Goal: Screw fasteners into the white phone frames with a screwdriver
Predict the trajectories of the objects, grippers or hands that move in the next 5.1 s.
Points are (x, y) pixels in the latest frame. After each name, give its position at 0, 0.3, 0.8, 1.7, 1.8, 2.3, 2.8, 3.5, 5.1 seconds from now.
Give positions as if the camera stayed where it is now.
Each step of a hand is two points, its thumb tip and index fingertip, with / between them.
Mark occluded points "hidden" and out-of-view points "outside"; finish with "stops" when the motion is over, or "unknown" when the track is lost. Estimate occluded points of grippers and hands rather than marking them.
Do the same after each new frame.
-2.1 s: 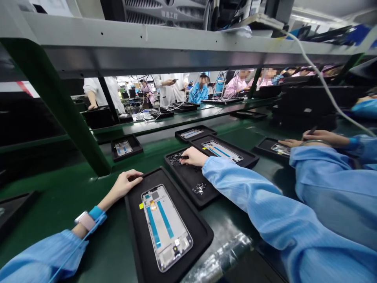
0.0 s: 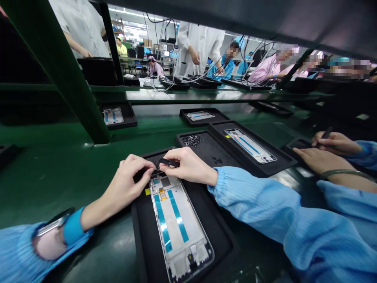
black tray with white phone frame: (178, 226) (178, 226) (178, 226) (178, 226) (178, 226) (178, 226) (178, 226) (178, 226) (144, 165)
black tray with white phone frame: (201, 116) (201, 116) (201, 116) (201, 116) (201, 116) (201, 116) (201, 116) (201, 116) (177, 109)
black pen-shaped hand tool: (169, 163) (164, 168) (163, 171) (161, 158) (160, 159) (177, 145) (167, 152) (163, 160) (162, 105)
left hand: (151, 172)/(153, 171) (152, 180)/(156, 176) (151, 180)/(155, 177) (151, 181)/(157, 181) (152, 181)/(157, 183) (151, 182)/(157, 184) (148, 181)/(155, 182) (148, 180)/(155, 183) (138, 202)/(148, 198)
right hand: (162, 168)/(164, 171) (161, 172)/(159, 173) (163, 176)/(160, 175) (160, 173)/(158, 174) (161, 174)/(158, 174) (168, 131)/(167, 159) (154, 163)/(161, 159) (153, 169)/(157, 171) (164, 114)/(165, 110)

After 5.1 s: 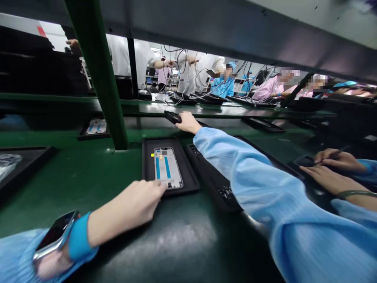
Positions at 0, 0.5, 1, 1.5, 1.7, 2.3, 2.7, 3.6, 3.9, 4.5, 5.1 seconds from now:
black tray with white phone frame: (168, 167) (140, 142) (120, 123) stops
black tray with white phone frame: (187, 122) (180, 172) (168, 223) (190, 228) stops
black pen-shaped hand tool: (176, 118) (235, 222) (232, 163) (211, 152) (207, 152) (181, 160) (177, 164) (173, 172) (173, 173) (168, 180) (170, 166)
right hand: (177, 125)/(177, 122) (234, 207)/(222, 207) (221, 177)/(216, 176) (205, 155)/(205, 156) (203, 155)/(202, 155) (180, 169)/(180, 173) (170, 176)/(171, 178) (171, 180)/(169, 181) (171, 181)/(169, 182) (170, 185)/(167, 182) (168, 180)/(166, 181)

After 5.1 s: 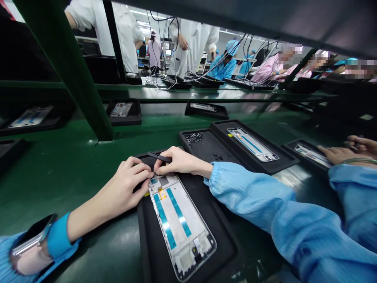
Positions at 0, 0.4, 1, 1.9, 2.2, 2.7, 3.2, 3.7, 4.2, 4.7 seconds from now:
black tray with white phone frame: (178, 222) (178, 222) (178, 222) (178, 222) (178, 222) (175, 215) (154, 147) (154, 112) (149, 106) (153, 107)
black tray with white phone frame: (204, 108) (204, 108) (204, 108) (204, 108) (204, 108) (204, 108) (195, 104) (188, 105) (183, 95) (120, 203)
black pen-shaped hand tool: (160, 157) (157, 158) (166, 150) (164, 153) (164, 154) (169, 151) (195, 92) (193, 114) (191, 140) (188, 175)
left hand: (150, 180)/(155, 179) (148, 180)/(151, 183) (145, 176)/(150, 180) (144, 173)/(150, 179) (144, 175)/(150, 180) (171, 265)/(177, 259) (135, 173)/(141, 168) (147, 129)/(145, 126) (151, 122)/(150, 119) unknown
right hand: (157, 172)/(156, 173) (159, 173)/(156, 173) (151, 160)/(157, 158) (152, 163)/(156, 164) (155, 161)/(159, 163) (158, 154)/(162, 164) (196, 99)/(198, 100) (190, 115)/(193, 112) (191, 110)/(193, 105) (195, 163)/(180, 164)

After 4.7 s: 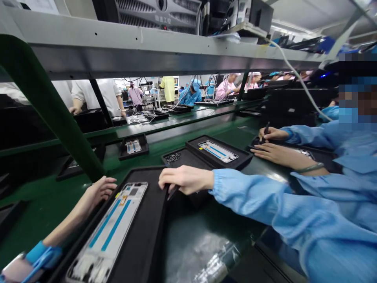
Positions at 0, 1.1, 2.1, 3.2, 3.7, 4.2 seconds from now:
black tray with white phone frame: (115, 228) (164, 239) (173, 242) stops
black pen-shaped hand tool: (173, 192) (172, 165) (156, 183) (157, 190) (153, 198) (157, 188)
right hand: (177, 180)/(164, 185) (176, 166)/(173, 166) (148, 190)/(148, 192) (155, 198)/(153, 201) (153, 203)/(152, 201) (153, 198)/(152, 201)

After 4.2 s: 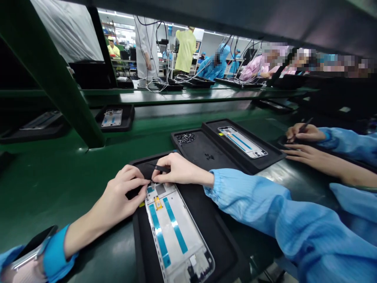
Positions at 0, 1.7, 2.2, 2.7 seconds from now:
black pen-shaped hand tool: (161, 168) hidden hidden (160, 160)

